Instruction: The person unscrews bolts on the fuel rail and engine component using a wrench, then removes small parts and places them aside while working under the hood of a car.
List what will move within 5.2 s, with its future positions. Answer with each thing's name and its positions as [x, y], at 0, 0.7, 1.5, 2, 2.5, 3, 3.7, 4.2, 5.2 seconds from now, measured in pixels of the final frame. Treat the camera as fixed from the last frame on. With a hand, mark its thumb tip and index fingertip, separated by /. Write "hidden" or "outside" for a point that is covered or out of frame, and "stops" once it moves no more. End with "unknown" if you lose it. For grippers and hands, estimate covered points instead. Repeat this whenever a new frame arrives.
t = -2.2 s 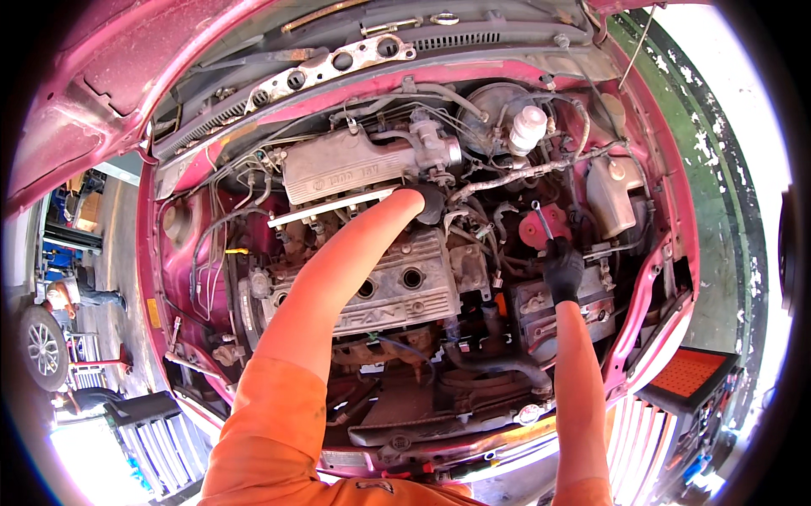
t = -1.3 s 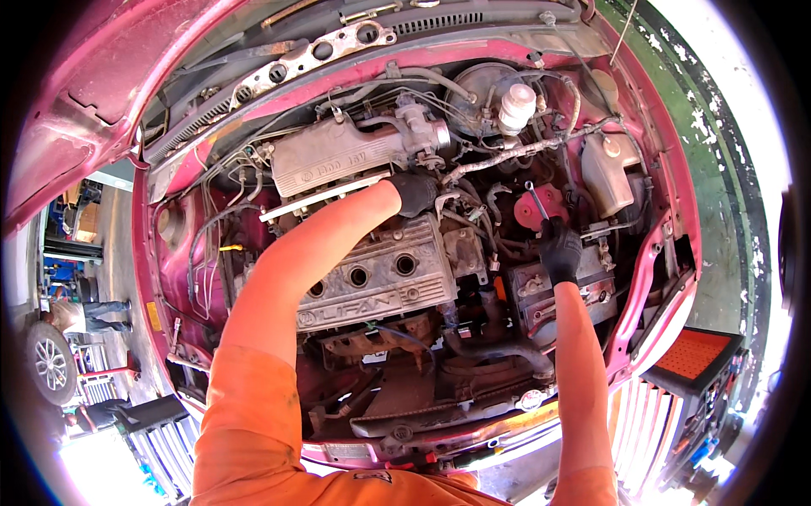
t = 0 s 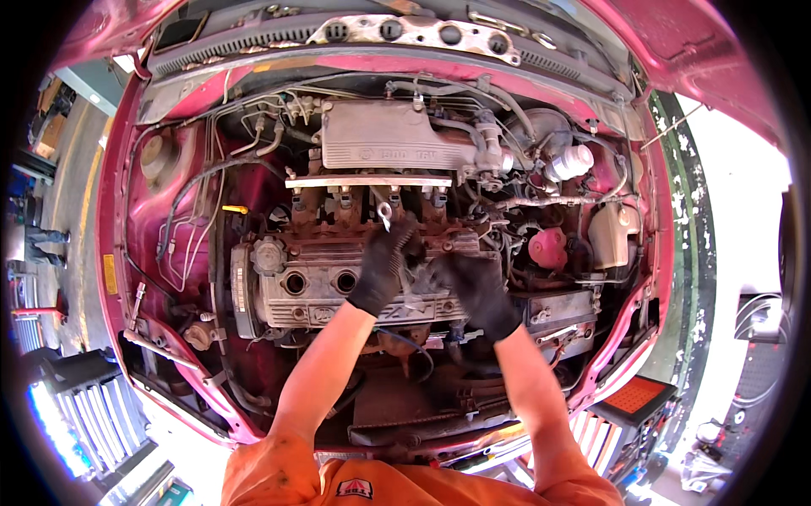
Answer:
silver combination wrench: [389, 228] [366, 241] [368, 237] [382, 238] [371, 243] [374, 244] [369, 242] [487, 247] [344, 245]
left hand: [409, 219]/[411, 231] [374, 195]/[383, 217] [375, 195]/[383, 211] [371, 195]/[392, 187] [363, 193]/[388, 183] [359, 193]/[399, 188] [359, 192]/[396, 192] [474, 258]/[479, 231] [348, 246]/[340, 244]
right hand: [450, 270]/[443, 258] [483, 218]/[487, 220] [468, 215]/[474, 208] [405, 226]/[387, 205] [391, 239]/[372, 222] [554, 63]/[555, 63] [555, 56]/[558, 55] [471, 289]/[467, 272] [428, 203]/[437, 199]

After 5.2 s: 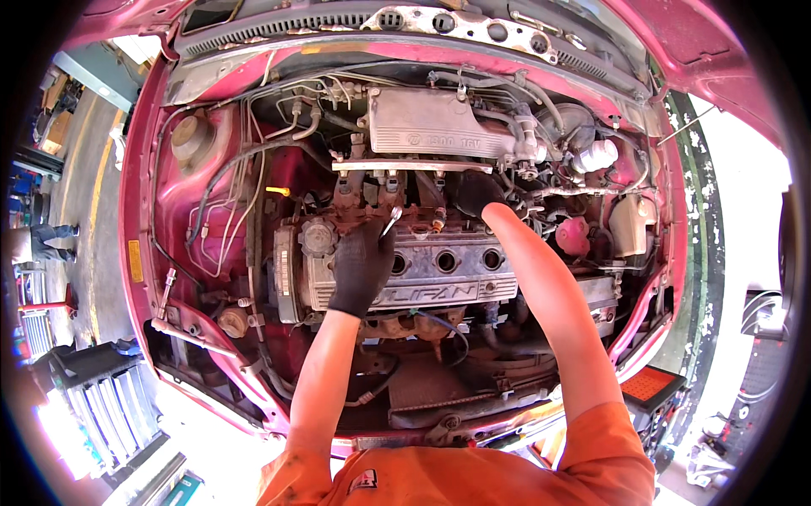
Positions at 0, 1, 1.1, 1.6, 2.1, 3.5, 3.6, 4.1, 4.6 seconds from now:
silver combination wrench: [387, 229] [381, 243] [380, 243] [382, 242] [373, 242] stops
left hand: [391, 230]/[383, 229] [407, 238]/[394, 226] [406, 238]/[394, 226] [411, 236]/[400, 207] [401, 235]/[398, 203] [406, 234]/[394, 227] [409, 234]/[397, 227] [401, 234]/[390, 228] [403, 235]/[390, 226]

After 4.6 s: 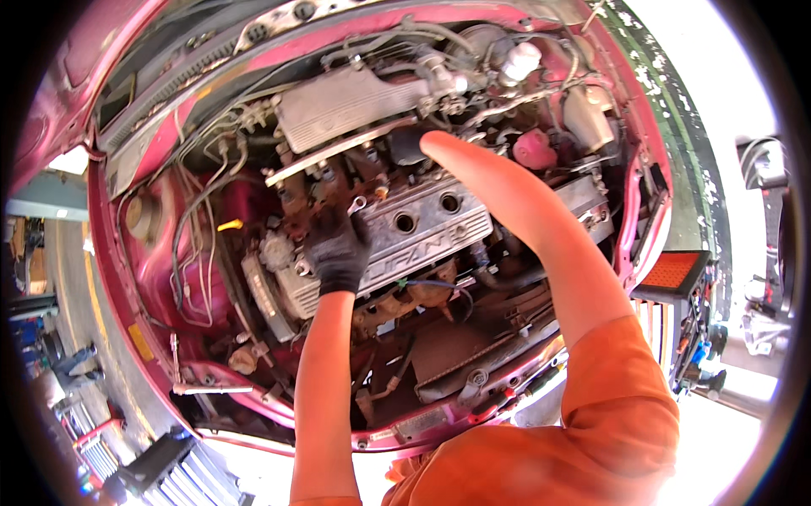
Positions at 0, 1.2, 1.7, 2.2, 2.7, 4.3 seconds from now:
left hand: [356, 216]/[341, 213] [361, 216]/[347, 195] [368, 201]/[354, 182] [355, 209]/[337, 195] [365, 217]/[346, 200] [360, 218]/[347, 205]
right hand: [397, 159]/[395, 150] [398, 156]/[394, 144] [399, 136]/[399, 127] [394, 143]/[395, 139] [386, 156]/[392, 153] [402, 156]/[395, 151]

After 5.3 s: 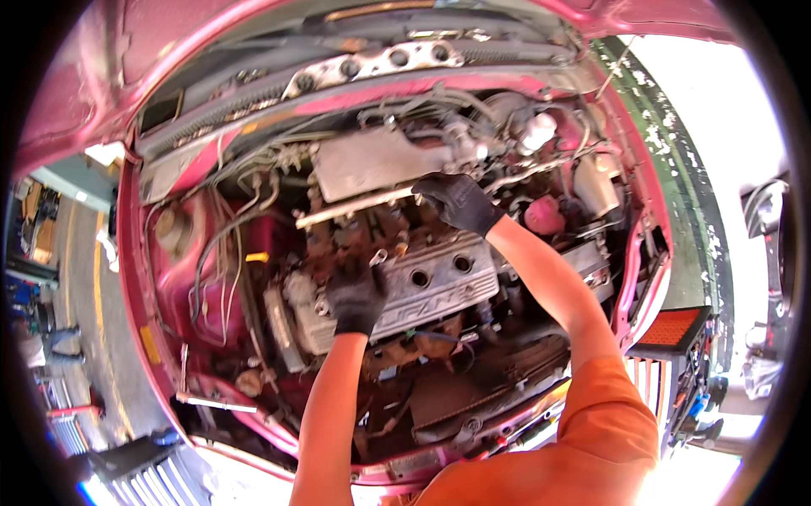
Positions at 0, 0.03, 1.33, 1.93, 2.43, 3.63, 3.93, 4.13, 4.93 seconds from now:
silver combination wrench: [354, 281] [353, 280] hidden [471, 288] [457, 292] hidden hidden hidden hidden
left hand: [375, 268]/[366, 260] [373, 269]/[364, 262] [404, 292]/[402, 286] [391, 232]/[381, 227] [371, 229]/[367, 225] [355, 231]/[357, 223] stops
right hand: [439, 196]/[428, 184] [445, 183]/[434, 171] [421, 286]/[418, 281] [446, 247]/[433, 232] [434, 243]/[433, 240] [425, 243]/[427, 241] [425, 244]/[426, 240] [424, 244]/[426, 239] [418, 247]/[420, 240]

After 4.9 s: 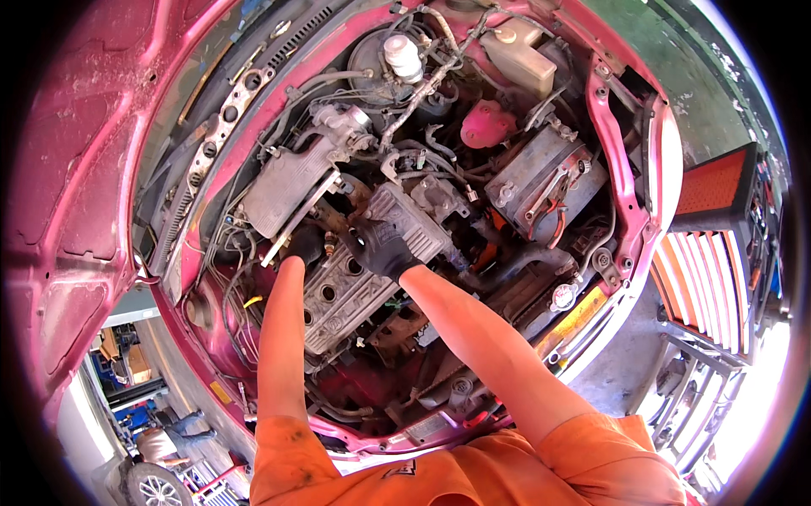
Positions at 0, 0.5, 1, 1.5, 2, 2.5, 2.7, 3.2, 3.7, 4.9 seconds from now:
silver combination wrench: hidden hidden hidden hidden hidden [575, 181] [562, 189] [553, 187] stops
left hand: [323, 238]/[324, 232] [323, 239]/[324, 232] [326, 235]/[326, 231] [326, 239]/[325, 234] [330, 234]/[328, 233] [339, 229]/[335, 229] stops
right hand: [350, 236]/[354, 227] [349, 235]/[355, 226] [350, 234]/[355, 225] [351, 233]/[355, 224] [361, 229]/[356, 219] [592, 139]/[583, 140] [584, 157]/[588, 149] [446, 227]/[444, 224] [395, 238]/[386, 235] [393, 238]/[385, 234]

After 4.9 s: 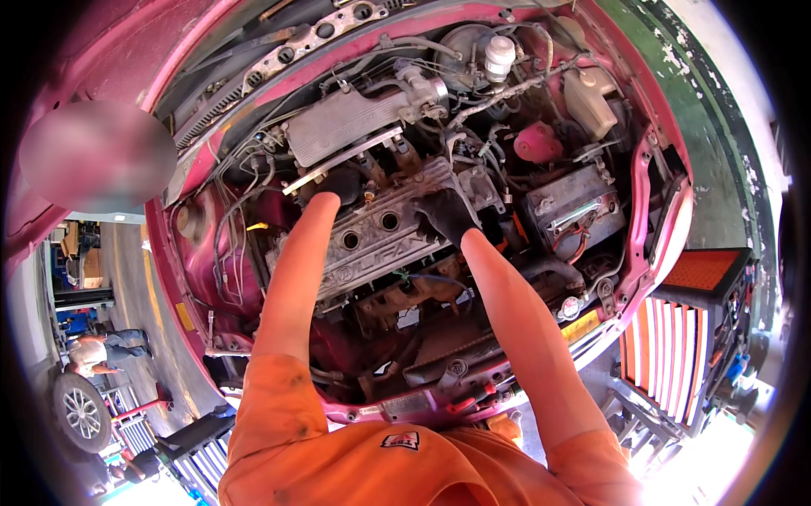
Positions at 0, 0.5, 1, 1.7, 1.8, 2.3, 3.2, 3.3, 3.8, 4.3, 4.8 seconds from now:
left hand: [359, 182]/[362, 180] [362, 183]/[363, 181] [361, 184]/[357, 181] [367, 183]/[366, 180] [361, 185]/[363, 180] [378, 59]/[380, 54] [222, 202]/[219, 198] [206, 263]/[205, 261] [276, 250]/[268, 243] [284, 245]/[278, 241] [279, 247]/[277, 248]
right hand: [417, 211]/[410, 206] [418, 211]/[410, 206] [425, 215]/[416, 209] [413, 204]/[418, 216] [414, 204]/[416, 217] [420, 220]/[414, 213] [417, 222]/[415, 219] [399, 222]/[397, 218] [322, 192]/[313, 175] [327, 181]/[328, 172] [341, 190]/[338, 173]

